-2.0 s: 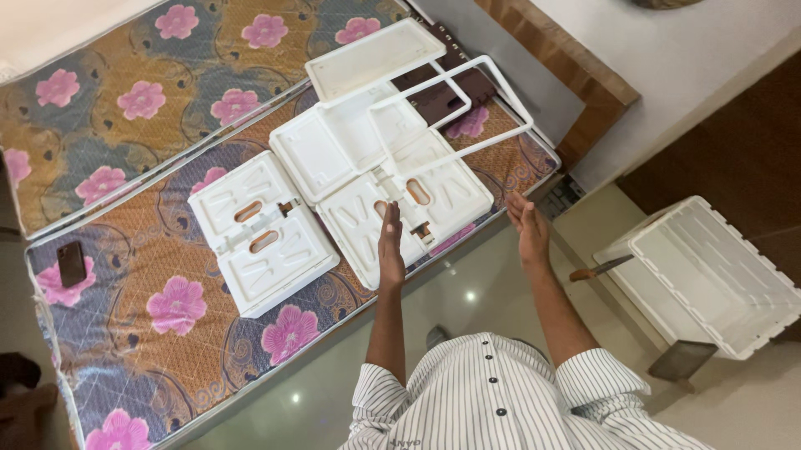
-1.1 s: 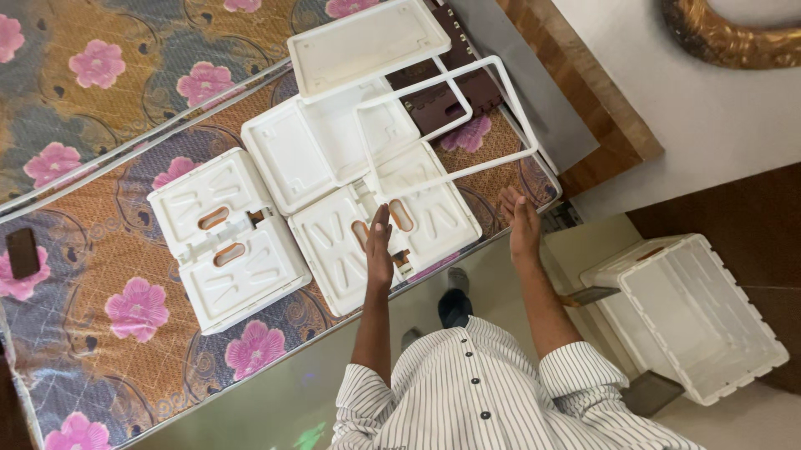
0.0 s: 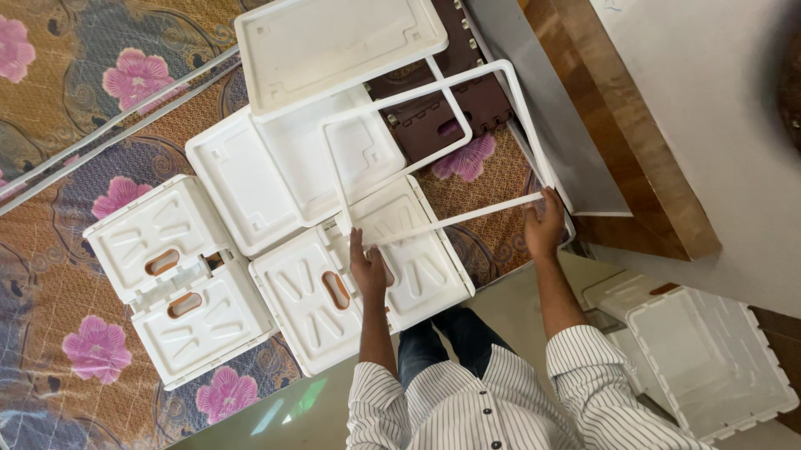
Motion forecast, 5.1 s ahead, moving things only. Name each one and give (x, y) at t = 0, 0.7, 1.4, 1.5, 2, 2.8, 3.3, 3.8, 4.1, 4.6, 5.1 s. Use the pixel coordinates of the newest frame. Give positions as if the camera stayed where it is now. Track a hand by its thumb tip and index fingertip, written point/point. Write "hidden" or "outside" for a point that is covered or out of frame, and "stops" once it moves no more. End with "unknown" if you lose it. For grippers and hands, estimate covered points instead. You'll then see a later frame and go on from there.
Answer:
white rectangular plastic frame: (437, 155) (452, 163) (447, 163) (446, 170) (429, 184) (391, 220) (403, 228) (427, 237) (456, 253) (575, 302) (726, 391)
left hand: (372, 247)/(358, 228) (385, 250)/(361, 237) (369, 264)/(342, 250) (365, 269)/(338, 254) (346, 284)/(319, 269) (307, 318)/(287, 303) (312, 319)/(290, 304) (326, 323)/(307, 306) (342, 332)/(321, 315) (412, 338)/(392, 318) (498, 363)/(488, 340)
right hand: (530, 203)/(540, 188) (553, 188)/(564, 175) (573, 190)/(582, 175) (574, 192)/(583, 176) (575, 201)/(583, 185) (551, 231)/(560, 212) (566, 254)/(578, 238) (587, 271)/(600, 254) (614, 295)/(629, 280) (715, 375)/(738, 365) outside

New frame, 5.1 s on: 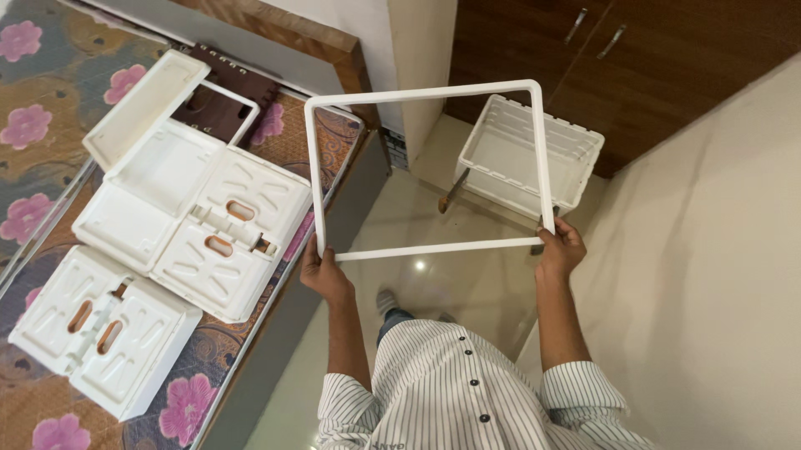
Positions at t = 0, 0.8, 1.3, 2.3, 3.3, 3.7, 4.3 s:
white rectangular plastic frame: (429, 170) (552, 186) (582, 175) (622, 165) (590, 147) (571, 143) (561, 145)
left hand: (329, 249)/(314, 234) (433, 232)/(423, 215) (460, 205)/(453, 188) (504, 192)/(497, 175) (505, 156)/(503, 142) (500, 146)/(500, 134) (495, 150)/(493, 139)
right hand: (541, 228)/(552, 219) (640, 274)/(653, 267) (657, 271)/(669, 266) (685, 260)/(697, 255) (623, 222)/(630, 221) (593, 212)/(599, 211) (584, 208)/(589, 206)

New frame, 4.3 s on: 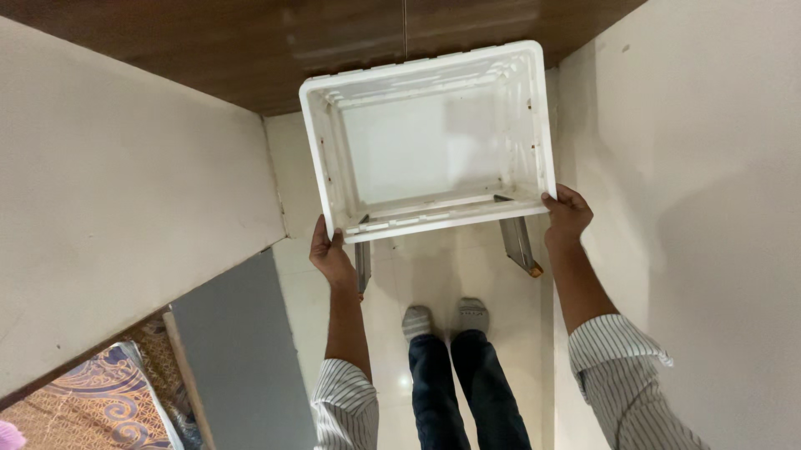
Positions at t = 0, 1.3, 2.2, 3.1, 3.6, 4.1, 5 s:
white rectangular plastic frame: (431, 141) (432, 135) (432, 146) (431, 137) (470, 153) stops
left hand: (338, 230)/(323, 215) (342, 224)/(327, 207) (336, 223)/(324, 187) (335, 211)/(322, 190) (271, 339)/(283, 276) outside outside
right hand: (545, 196)/(554, 186) (541, 192)/(550, 182) (552, 181)/(549, 143) (538, 175)/(553, 153) (637, 231)/(608, 184) (605, 439)/(542, 310) outside

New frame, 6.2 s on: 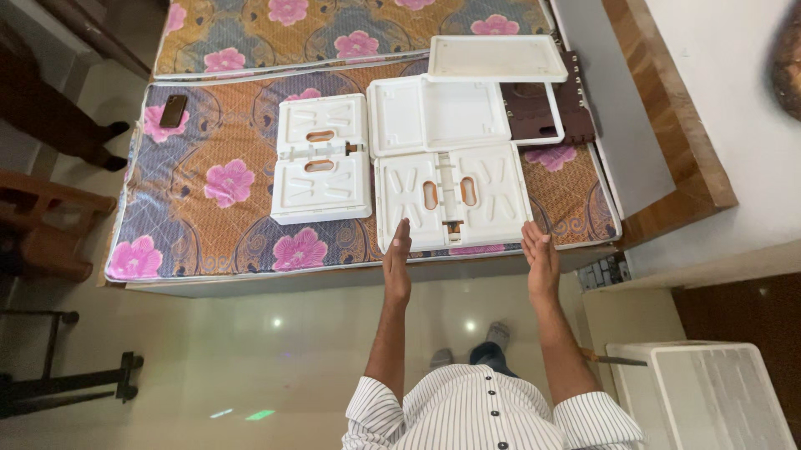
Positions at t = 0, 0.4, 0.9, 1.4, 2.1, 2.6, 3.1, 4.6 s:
off-white plastic lid: (497, 58) (497, 58) (497, 58) (497, 58) (497, 58) (497, 58) (497, 58) (451, 72)
left hand: (396, 241)/(402, 222) (412, 223)/(415, 206) (446, 202)/(445, 188) (444, 162)/(447, 152) (412, 139)/(419, 134) (419, 118)/(423, 116) (421, 89)/(424, 92) (404, 113)/(404, 116)
right hand: (548, 238)/(532, 225) (561, 208)/(542, 201) (580, 175)/(561, 172) (585, 165)/(567, 162) (534, 144)/(523, 146) (525, 121)/(513, 125) (512, 102)/(502, 107) (486, 118)/(485, 123)

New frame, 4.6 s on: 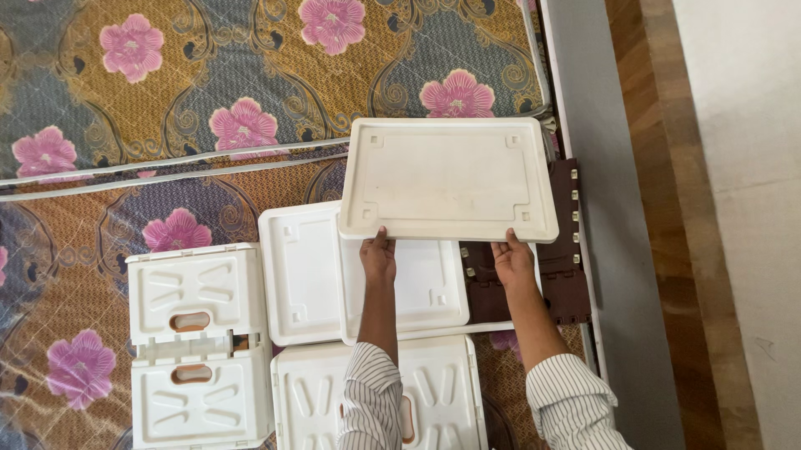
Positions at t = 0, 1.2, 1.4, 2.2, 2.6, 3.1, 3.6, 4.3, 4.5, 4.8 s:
off-white plastic lid: (448, 177) (485, 269) (494, 287) (451, 353) (455, 368) (461, 409) (526, 449) outside outside outside
left hand: (381, 227)/(381, 228) (404, 331)/(401, 326) (409, 353)/(405, 346) (386, 429)/(380, 419) (374, 447)/(367, 433) outside outside outside outside outside
right hand: (510, 230)/(508, 225) (568, 326)/(567, 311) (580, 347)/(579, 330) (567, 393)/(573, 369) (566, 415)/(566, 395) outside/(571, 444) outside outside outside outside

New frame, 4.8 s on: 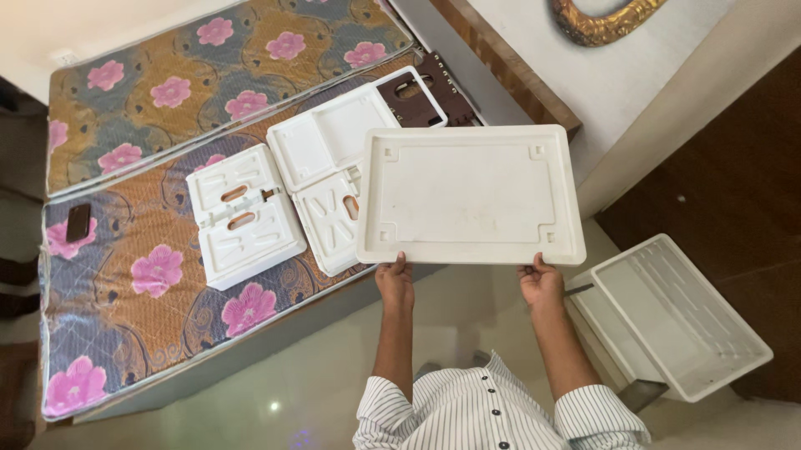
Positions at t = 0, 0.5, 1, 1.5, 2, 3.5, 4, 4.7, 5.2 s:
off-white plastic lid: (469, 194) (455, 208) (474, 256) (544, 294) (620, 319) (654, 312) (643, 299) (639, 297) (649, 296)
left hand: (401, 254)/(394, 246) (374, 264)/(372, 257) (386, 299)/(383, 287) (444, 320)/(444, 309) (519, 339)/(515, 323) (583, 292)/(583, 287) (578, 287)/(579, 281) (578, 282)/(570, 289) (573, 271)/(567, 257)
right hand: (537, 251)/(539, 243) (515, 287)/(520, 280) (526, 343)/(533, 336) (574, 400)/(584, 393) (640, 428)/(653, 422) (638, 379)/(639, 379) (634, 362)/(637, 361) (634, 368)/(615, 364) (651, 376)/(653, 385)

